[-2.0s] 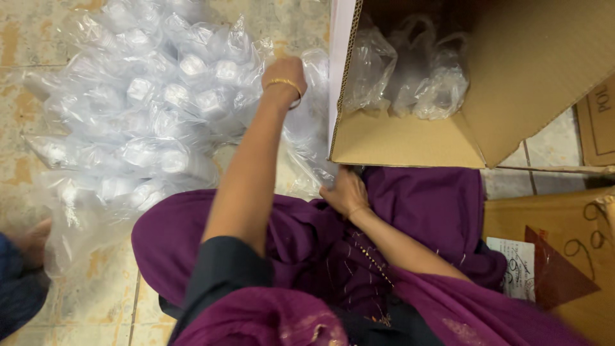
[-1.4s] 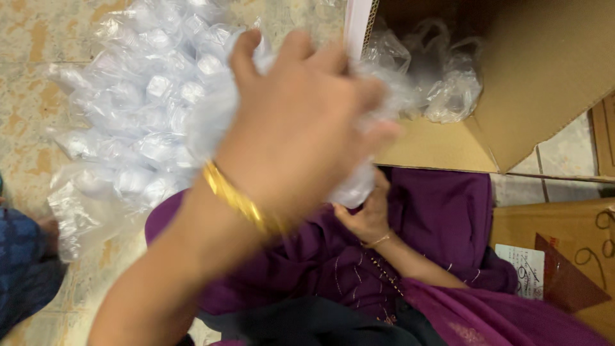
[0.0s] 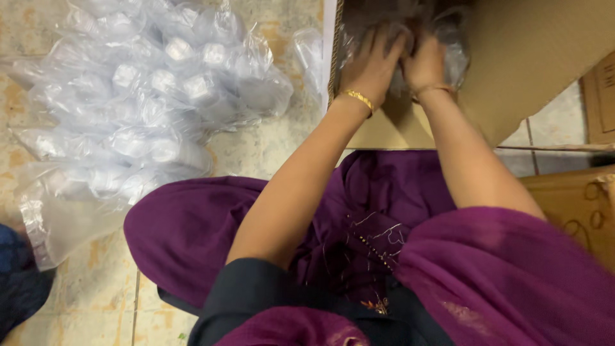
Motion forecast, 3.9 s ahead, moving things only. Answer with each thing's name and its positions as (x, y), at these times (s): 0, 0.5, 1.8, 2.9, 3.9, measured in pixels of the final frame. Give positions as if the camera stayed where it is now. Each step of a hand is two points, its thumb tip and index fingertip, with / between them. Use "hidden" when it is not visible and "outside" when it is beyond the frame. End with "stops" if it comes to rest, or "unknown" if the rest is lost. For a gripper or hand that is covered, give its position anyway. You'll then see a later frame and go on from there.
bagged stack of clear plastic containers: (310, 60) (310, 60) (313, 89) (304, 161) (330, 171)
left hand: (380, 74)/(405, 32) (371, 145)/(380, 128) (324, 117)/(326, 99) (291, 188)/(282, 154) (305, 207)/(293, 155)
right hand: (397, 39)/(406, 15) (409, 27)/outside (346, 115)/(351, 104) (344, 160)/(325, 131) (397, 180)/(368, 128)

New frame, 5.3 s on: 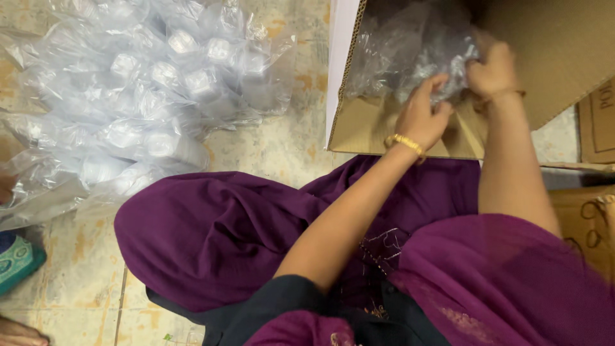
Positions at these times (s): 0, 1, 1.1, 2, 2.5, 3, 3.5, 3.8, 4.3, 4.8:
bagged stack of clear plastic containers: (450, 62) (431, 82) (437, 76) (431, 44) (431, 42) (420, 62) stops
bagged stack of clear plastic containers: (171, 149) (171, 149) (171, 149) (171, 149) (171, 149) (171, 149) (173, 140) (203, 126) (303, 147) (301, 148)
left hand: (443, 106)/(439, 77) (411, 120)/(413, 90) (413, 119)/(414, 87) (455, 96)/(444, 62) (460, 94)/(453, 52) (258, 129)/(254, 122) (214, 130)/(159, 141) (237, 130)/(196, 128) (298, 163)/(289, 131) (177, 152)/(143, 198)

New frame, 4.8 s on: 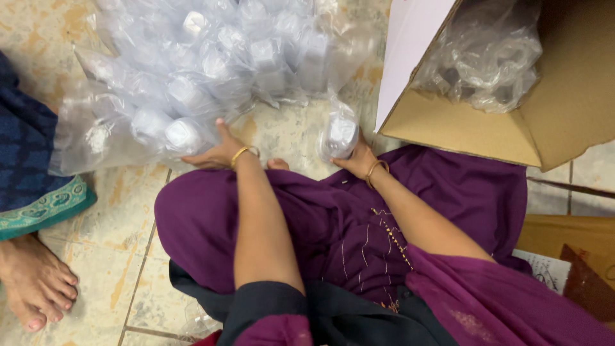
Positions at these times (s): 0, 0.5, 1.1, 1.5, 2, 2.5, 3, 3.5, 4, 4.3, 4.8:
bagged stack of clear plastic containers: (340, 136) (355, 139) (354, 133) (449, 147) (540, 94) (558, 68) (533, 65) (520, 64) stops
bagged stack of clear plastic containers: (187, 136) (285, 114) (329, 160) (376, 167) (524, 134) (538, 80) (516, 80) hidden hidden hidden hidden
bagged stack of clear plastic containers: (192, 99) (192, 99) (192, 99) (192, 99) (192, 99) (192, 99) (192, 99) (193, 103) (207, 98) (221, 102) (282, 121)
bagged stack of clear plastic containers: (312, 60) (312, 60) (312, 60) (312, 60) (312, 60) (312, 60) (312, 60) (312, 60) (317, 54) (317, 58) (327, 133)
left hand: (218, 120)/(180, 159) (301, 132)/(264, 103) (329, 185)/(325, 136) (352, 189)/(352, 151) (514, 156)/(502, 118) (566, 88)/(560, 81) (382, 166)/(397, 156) (221, 116)/(186, 121) (243, 109)/(192, 103) (252, 121)/(213, 103) (297, 146)/(271, 101)
right hand: (328, 159)/(345, 122) (342, 171)/(345, 147) (346, 176)/(366, 128) (405, 177)/(419, 151) (600, 73)/(583, 65) (513, 118)/(564, 86) (497, 100)/(544, 70) (343, 174)/(340, 143) (315, 60)/(355, 17) (310, 79)/(325, 41) (318, 160)/(342, 120)

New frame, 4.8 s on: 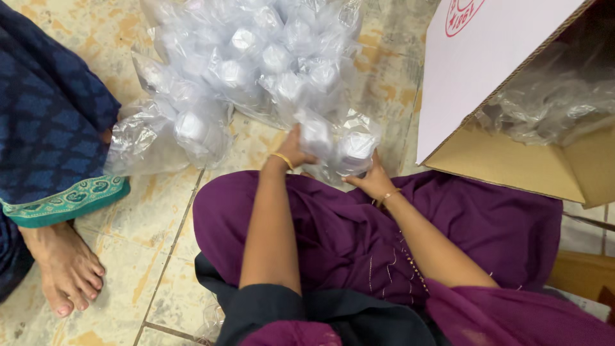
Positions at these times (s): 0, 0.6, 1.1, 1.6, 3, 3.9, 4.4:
bagged stack of clear plastic containers: (315, 137) (347, 155) (344, 164) (360, 175) (574, 122) (574, 92) hidden
bagged stack of clear plastic containers: (356, 151) (406, 135) (374, 139) (396, 166) (601, 94) (611, 62) outside
left hand: (322, 160)/(301, 115) (345, 179)/(344, 135) (355, 184)/(355, 152) (345, 161)/(349, 149) (597, 126)/(591, 116) (367, 150)/(376, 139) (298, 109)/(268, 88)
right hand: (343, 176)/(369, 139) (366, 168)/(379, 149) (358, 174)/(389, 132) (370, 193)/(384, 169) outside (535, 95)/(601, 43) (471, 139)/(481, 132)

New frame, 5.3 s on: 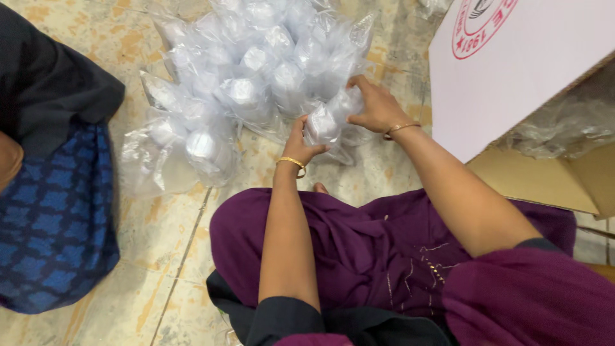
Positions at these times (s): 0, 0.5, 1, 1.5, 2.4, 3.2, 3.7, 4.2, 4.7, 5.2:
bagged stack of clear plastic containers: (320, 127) (309, 126) (359, 157) (354, 162) (356, 186) (357, 187) (360, 194) (392, 201) (534, 178) (565, 110)
bagged stack of clear plastic containers: (348, 104) (328, 101) (390, 184) (381, 176) (376, 156) (377, 158) (387, 169) (449, 201) (546, 130) (585, 89)
left hand: (329, 149)/(311, 114) (321, 149)/(297, 121) (352, 180)/(352, 143) (348, 188)/(340, 141) (367, 190)/(372, 159) (366, 192)/(370, 167) (350, 186)/(350, 179) (360, 181)/(361, 189) (509, 181)/(495, 166) (574, 108)/(561, 109)
right hand: (351, 122)/(351, 87) (331, 121)/(320, 78) (389, 208)/(397, 159) (368, 198)/(381, 170) (365, 188)/(382, 142) (366, 192)/(381, 142) (375, 200)/(382, 169) (420, 225)/(431, 201) (578, 83)/(560, 88) (573, 129)/(592, 101)

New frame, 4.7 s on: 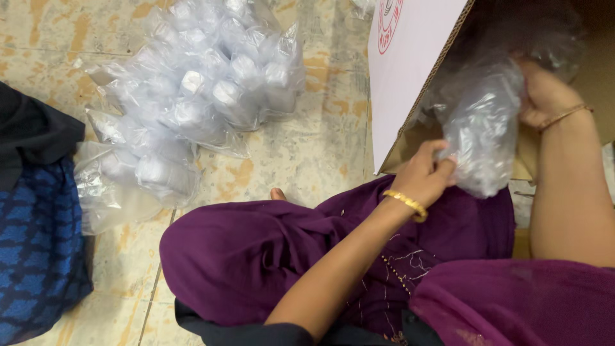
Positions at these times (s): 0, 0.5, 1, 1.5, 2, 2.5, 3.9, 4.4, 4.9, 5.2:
bagged stack of clear plastic containers: (478, 154) (496, 84) (495, 80) hidden hidden hidden hidden hidden hidden hidden
bagged stack of clear plastic containers: (485, 106) (514, 61) (512, 62) (515, 71) hidden hidden hidden hidden hidden hidden
bagged stack of clear plastic containers: (194, 118) (194, 118) (194, 118) (194, 118) (194, 118) (244, 133) (325, 179) (325, 177) (359, 162) (311, 141)
bagged stack of clear plastic containers: (164, 176) (164, 176) (164, 176) (164, 176) (164, 176) (164, 176) (161, 164) (247, 161) (309, 157) (309, 173)
left hand: (453, 160)/(443, 147) (515, 80)/(507, 83) (376, 188)/(401, 170) (234, 145)/(221, 134) (220, 127)/(175, 118) (258, 148)/(228, 119) (186, 165)/(138, 160) (256, 176)/(239, 144) (315, 176)/(305, 142) (323, 185)/(320, 159)
right hand: (513, 55)/(499, 63) (502, 101)/(515, 71) (451, 72)/(464, 46) (437, 119)/(451, 109) (395, 169)/(402, 160) (389, 196)/(390, 185) (324, 201)/(331, 169) (324, 200)/(335, 166) (339, 186)/(339, 178) (311, 171)/(320, 133)

